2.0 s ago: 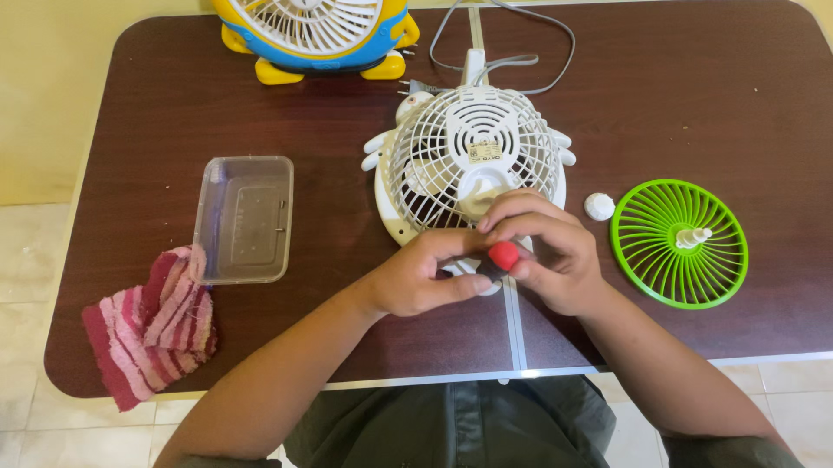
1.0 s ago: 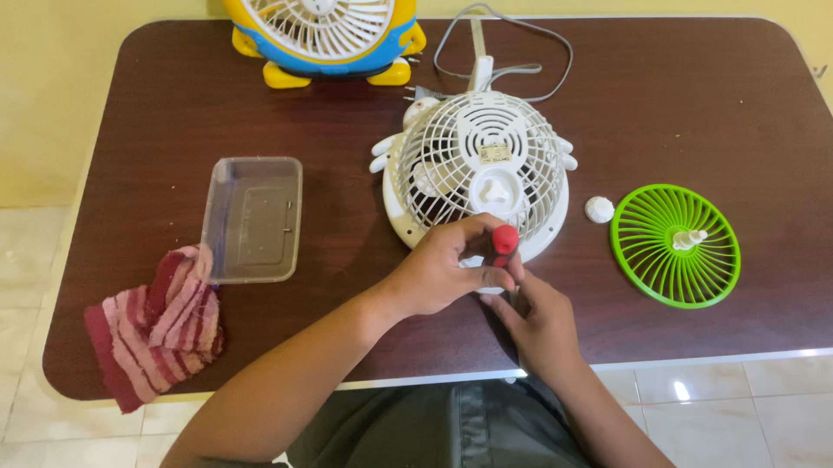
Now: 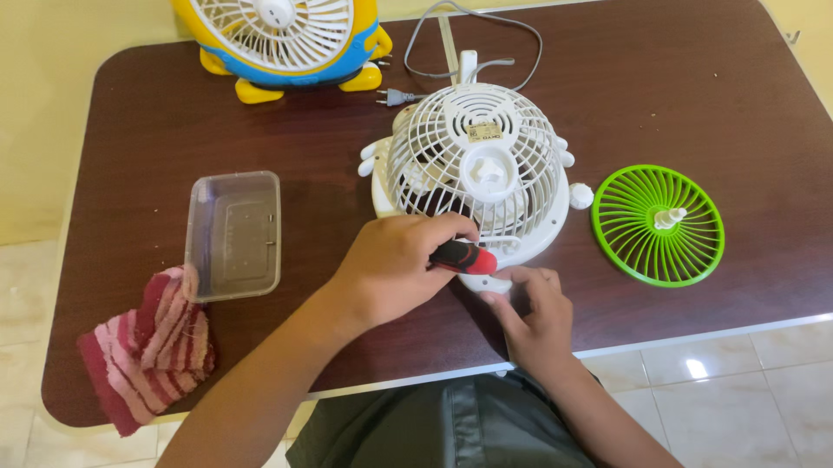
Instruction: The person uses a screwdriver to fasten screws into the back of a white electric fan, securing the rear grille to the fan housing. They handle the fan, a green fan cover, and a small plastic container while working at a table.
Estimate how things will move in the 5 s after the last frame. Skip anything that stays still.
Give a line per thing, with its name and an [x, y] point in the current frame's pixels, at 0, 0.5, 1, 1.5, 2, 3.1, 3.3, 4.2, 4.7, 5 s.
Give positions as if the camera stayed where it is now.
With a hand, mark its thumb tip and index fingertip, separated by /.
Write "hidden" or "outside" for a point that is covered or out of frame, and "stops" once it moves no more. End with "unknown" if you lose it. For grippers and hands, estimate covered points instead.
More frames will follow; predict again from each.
white electric fan: [470, 172] [483, 170] [479, 169] [482, 166] [498, 154] [493, 157] [495, 158] [493, 150] [487, 151] [485, 154]
red and black screwdriver: [452, 255] [479, 281] [463, 259] [462, 256] [477, 244] [480, 245] [475, 212] [512, 184] [515, 204] [523, 200]
left hand: [456, 265]/[465, 240] [473, 280]/[474, 267] [468, 266]/[468, 249] [468, 261]/[470, 242] [483, 254]/[484, 230] [495, 255]/[496, 229] [489, 230]/[493, 187] [523, 206]/[518, 160] [536, 232]/[520, 167] [517, 214]/[541, 145]
right hand: [487, 295]/[503, 276] [501, 293]/[513, 273] [489, 300]/[504, 275] [490, 298]/[500, 275] [512, 281]/[518, 257] [516, 276]/[511, 269] [519, 278]/[514, 268] [517, 276]/[515, 269] stops

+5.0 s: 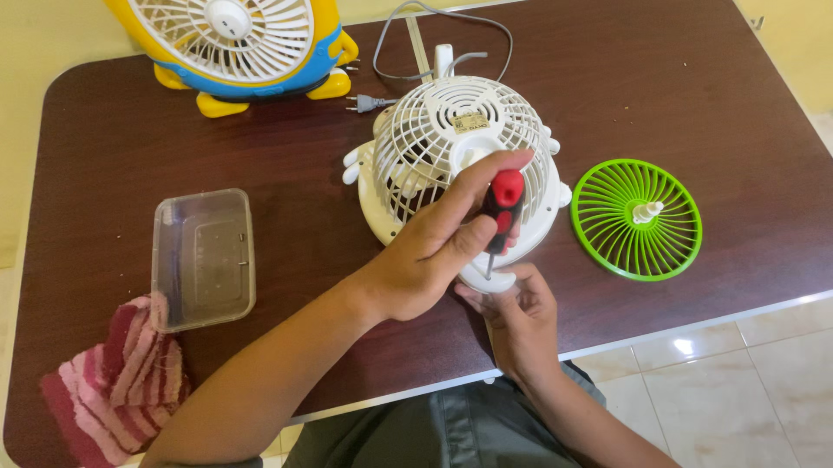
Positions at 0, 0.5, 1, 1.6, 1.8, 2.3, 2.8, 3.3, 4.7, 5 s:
white electric fan: [459, 166] [461, 166] [463, 166] [469, 169] [468, 170] [476, 174] [485, 167] [485, 154] [480, 179] [480, 179]
red and black screwdriver: [501, 217] [494, 216] [490, 220] [427, 227] [430, 261] [395, 274] [419, 277] [425, 271] [453, 199] [463, 221]
left hand: [495, 231]/[516, 158] [505, 243]/[524, 174] [518, 257]/[485, 183] [456, 241]/[460, 219] [441, 281]/[451, 252] [411, 275]/[429, 245] [440, 268]/[443, 242] [438, 260]/[452, 237] [477, 224]/[472, 186] [492, 250]/[483, 206]
right hand: [497, 285]/[497, 277] [500, 284]/[499, 276] [500, 286]/[499, 276] [503, 283]/[500, 278] [504, 285]/[501, 278] [515, 284]/[512, 280] [525, 287]/[544, 253] [478, 269]/[485, 233] [534, 310]/[529, 348] [571, 248]/[557, 244]

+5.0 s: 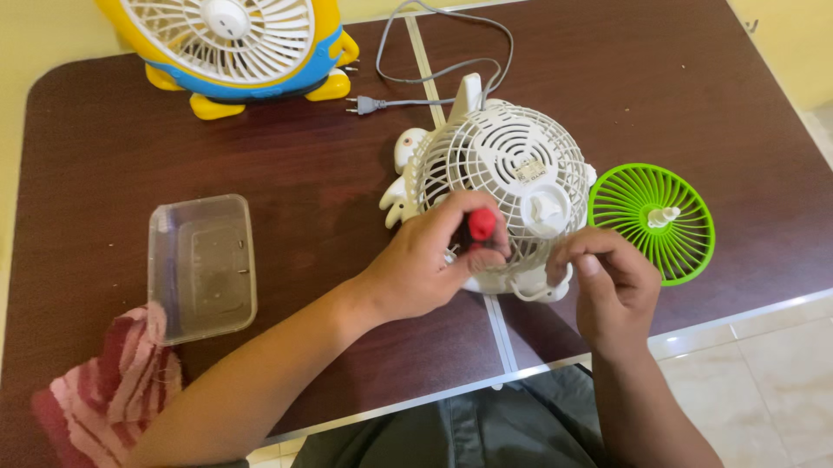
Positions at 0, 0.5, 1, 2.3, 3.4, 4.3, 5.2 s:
white electric fan: [496, 192] [491, 175] [481, 172] [479, 163] [476, 170] stops
red and black screwdriver: [478, 231] [482, 252] [439, 223] [463, 226] [443, 234] [462, 236] [447, 235]
left hand: [507, 261]/[499, 217] [461, 270]/[525, 228] [450, 246]/[436, 195] [461, 262]/[492, 190] [460, 266]/[431, 220] [454, 269]/[487, 203] [461, 269]/[433, 224]
right hand: [583, 257]/[567, 253] [517, 225]/[510, 209] [460, 246]/[455, 191] [447, 259]/[459, 215] [452, 261]/[454, 215] [449, 257]/[460, 225] [448, 265]/[452, 221]

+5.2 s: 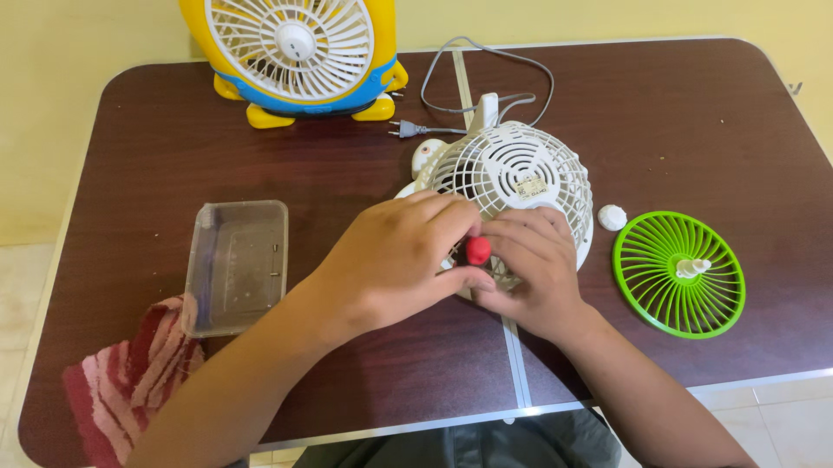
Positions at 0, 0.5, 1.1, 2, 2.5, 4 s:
white electric fan: [502, 196] [503, 198] [504, 202] [508, 206] [502, 217] [498, 198]
red and black screwdriver: [476, 252] [477, 254] [473, 259] [442, 207] [339, 203] [448, 195]
left hand: [486, 286]/[464, 241] [485, 287]/[484, 233] [474, 292]/[477, 257] [459, 226]/[435, 186] [380, 161]/[375, 134] [466, 216]/[454, 180]
right hand: [472, 283]/[480, 242] [468, 283]/[480, 241] [472, 284]/[479, 246] [485, 249]/[490, 218] [498, 263]/[492, 213] [498, 212]/[472, 179]

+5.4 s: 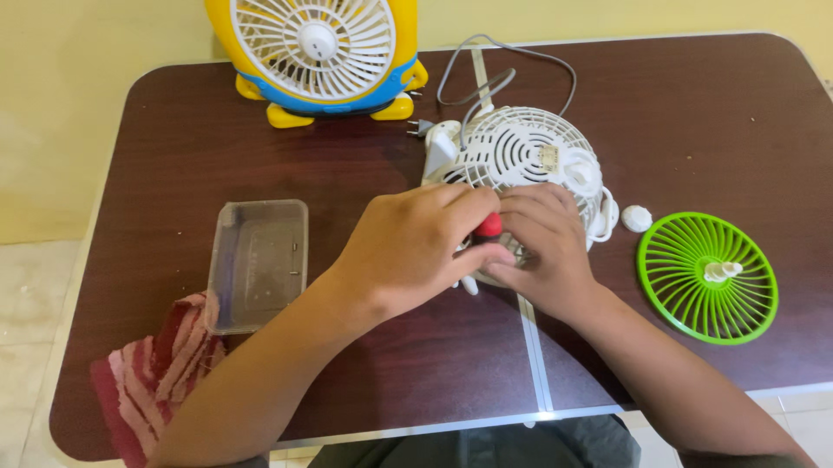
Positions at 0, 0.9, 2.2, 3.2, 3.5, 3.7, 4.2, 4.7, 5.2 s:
white electric fan: [518, 185] [518, 179] [510, 170] [513, 174] [515, 172] [515, 176] stops
left hand: [504, 259]/[483, 220] [507, 251]/[477, 208] [501, 258]/[513, 194] [516, 256]/[487, 211] [491, 251]/[509, 207] [504, 251]/[504, 203] [504, 257]/[496, 215] [500, 255]/[509, 209] [499, 256]/[497, 213]

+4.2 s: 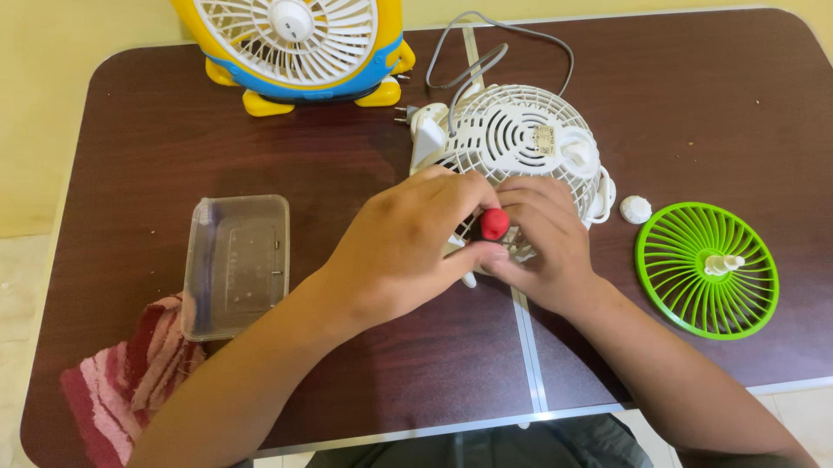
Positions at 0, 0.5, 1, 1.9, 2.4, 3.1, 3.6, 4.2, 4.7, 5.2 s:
red and black screwdriver: [492, 226] [487, 225] [493, 224] [497, 232] [500, 230] [503, 234] [495, 228] [502, 232] [482, 218] [429, 165]
left hand: [500, 257]/[491, 213] [496, 255]/[506, 206] [495, 256]/[492, 210] [487, 265]/[514, 205] [497, 272]/[515, 202] [499, 266]/[508, 223] [494, 259]/[524, 199] [490, 263]/[507, 213] [488, 250]/[478, 199] [450, 192]/[446, 123]
right hand: [478, 256]/[492, 214] [477, 257]/[492, 206] [478, 257]/[492, 205] [480, 250]/[492, 216] [481, 258]/[495, 219] [483, 254]/[491, 225] [485, 252]/[499, 220] [481, 252]/[492, 221] [497, 236]/[497, 210] [479, 235]/[486, 208]

